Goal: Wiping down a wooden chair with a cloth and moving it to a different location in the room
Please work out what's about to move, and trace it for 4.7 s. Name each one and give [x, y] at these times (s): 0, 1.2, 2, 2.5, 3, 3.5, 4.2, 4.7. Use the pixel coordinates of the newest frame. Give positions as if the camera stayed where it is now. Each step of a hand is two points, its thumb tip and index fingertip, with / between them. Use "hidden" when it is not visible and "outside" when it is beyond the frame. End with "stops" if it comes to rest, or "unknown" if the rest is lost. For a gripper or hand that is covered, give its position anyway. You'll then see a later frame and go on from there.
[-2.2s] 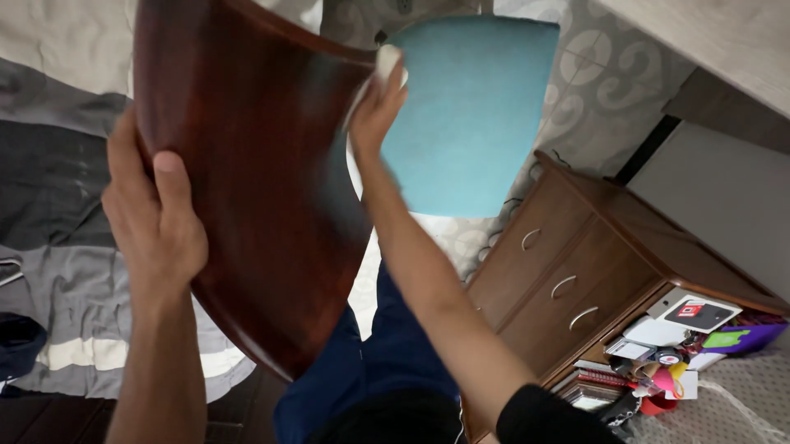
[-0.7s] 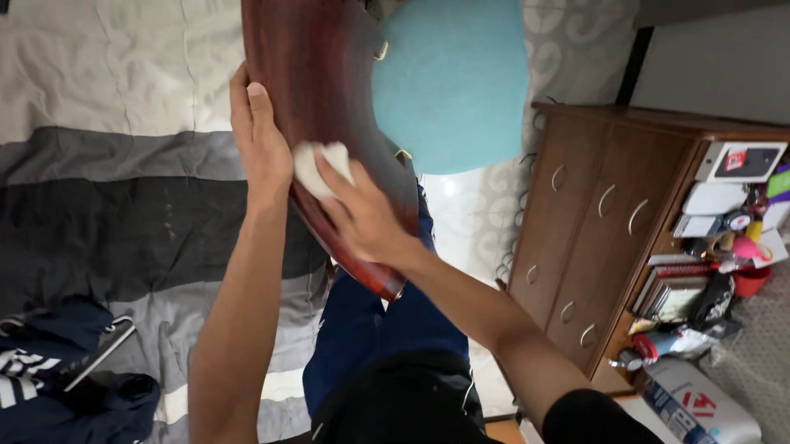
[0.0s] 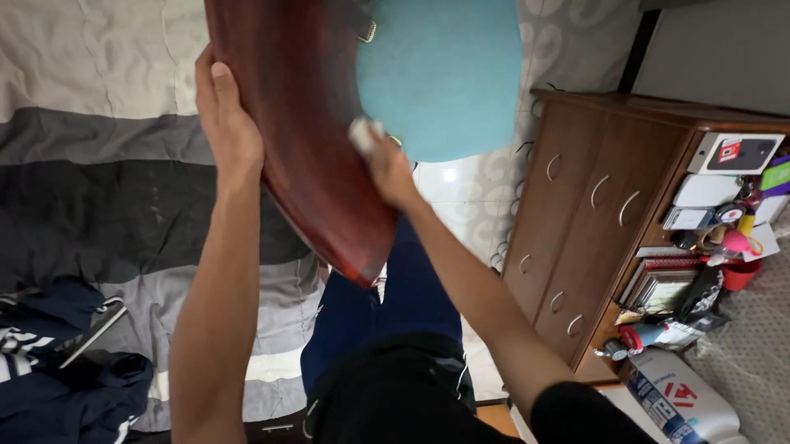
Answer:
wooden chair with teal seat: [346, 105] [336, 102] [354, 112] [369, 127] [376, 170] [380, 163] [378, 131] [363, 106]
white cloth: [363, 133] [330, 254] [371, 109] [362, 173] [353, 266] [406, 169] [389, 149] [381, 145]
left hand: [213, 66]/[221, 39] [184, 120]/[241, 89] [242, 183]/[281, 174] [261, 178]/[271, 146] [275, 190]/[280, 150] [287, 187]/[275, 150] [287, 173]/[266, 147] [266, 175]/[264, 174]
right hand: [368, 151]/[365, 127] [352, 242]/[317, 235] [374, 132]/[372, 103] [376, 203]/[373, 199] [369, 283]/[378, 254] [400, 189]/[408, 170] [397, 163]/[390, 140] [387, 140]/[378, 144]

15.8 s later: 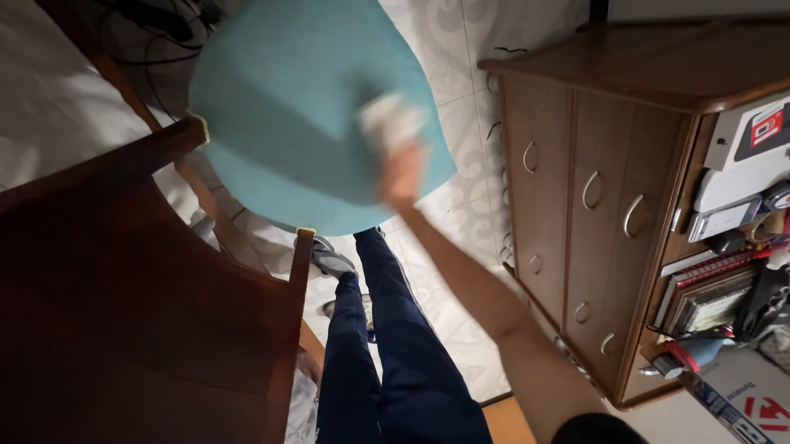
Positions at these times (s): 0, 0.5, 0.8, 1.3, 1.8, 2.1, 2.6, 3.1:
wooden chair with teal seat: hidden hidden hidden [157, 413] outside outside stops
white cloth: [391, 121] [509, 127] [491, 128] [539, 292] outside outside hidden [86, 442]
right hand: [400, 149]/[416, 142] [505, 145]/[506, 140] [488, 144]/[503, 108] [567, 331]/[573, 212] outside outside unknown

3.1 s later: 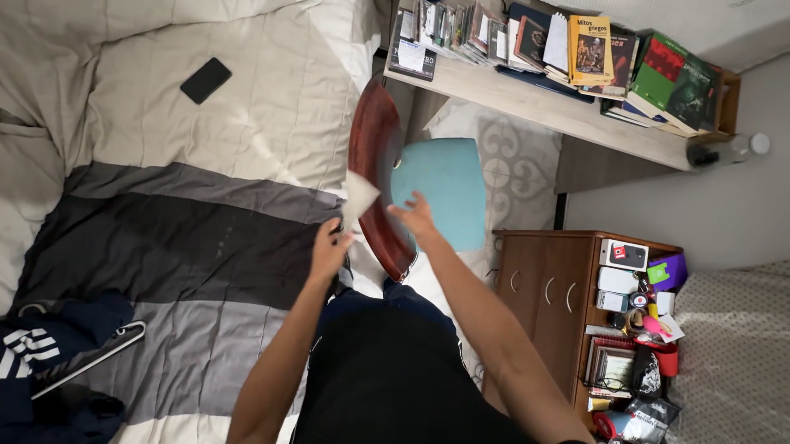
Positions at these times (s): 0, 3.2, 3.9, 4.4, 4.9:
wooden chair with teal seat: [397, 191] [498, 175] [496, 171] [516, 193] [552, 222]
white cloth: [357, 200] [379, 180] [438, 134] [383, 210] [444, 206]
left hand: [354, 233]/[338, 219] [380, 208]/[376, 201] [403, 196]/[407, 175] [380, 190]/[371, 185] [444, 183]/[438, 151]
right hand: [386, 206]/[415, 192] [568, 221]/[602, 210] [504, 234]/[530, 232] [546, 246]/[568, 239] [569, 267]/[619, 265]

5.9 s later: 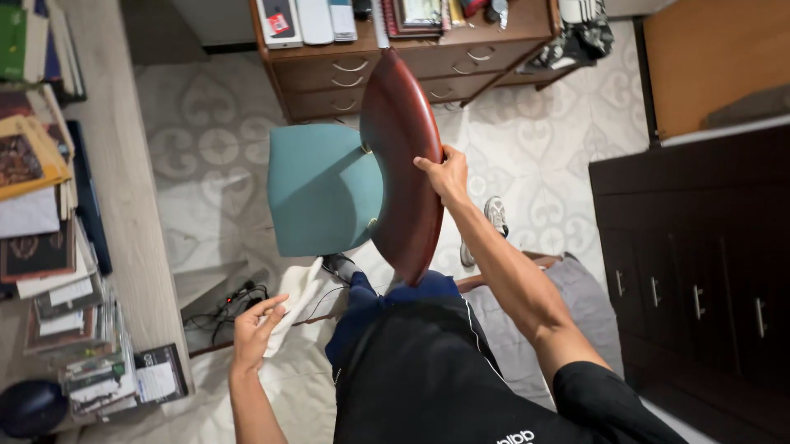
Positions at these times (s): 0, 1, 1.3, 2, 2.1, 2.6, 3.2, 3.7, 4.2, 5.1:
wooden chair with teal seat: [373, 185] [620, 139] [670, 125] [663, 84] [665, 79] [684, 89] [691, 117] [704, 116] [706, 120] [692, 119]
white cloth: [294, 296] [388, 239] [449, 200] [497, 53] [513, 54] [578, 31] [627, 56] [637, 49] [622, 52] [637, 50]
left hand: [284, 307]/[285, 297] [395, 228]/[391, 225] [432, 193]/[430, 191] [494, 67]/[499, 63] [504, 61]/[509, 56] [577, 32]/[574, 34] [626, 46]/[620, 47] [636, 43]/[631, 39] [626, 32]/[618, 29] [636, 38]/[631, 36]
right hand: [416, 161]/[428, 158] [647, 117]/[675, 114] [684, 105]/[712, 103] [694, 86]/[709, 80] [700, 84]/[715, 77] [759, 94]/[773, 90] [753, 121]/[789, 120] [761, 127]/outside [752, 144]/outside [760, 139]/outside

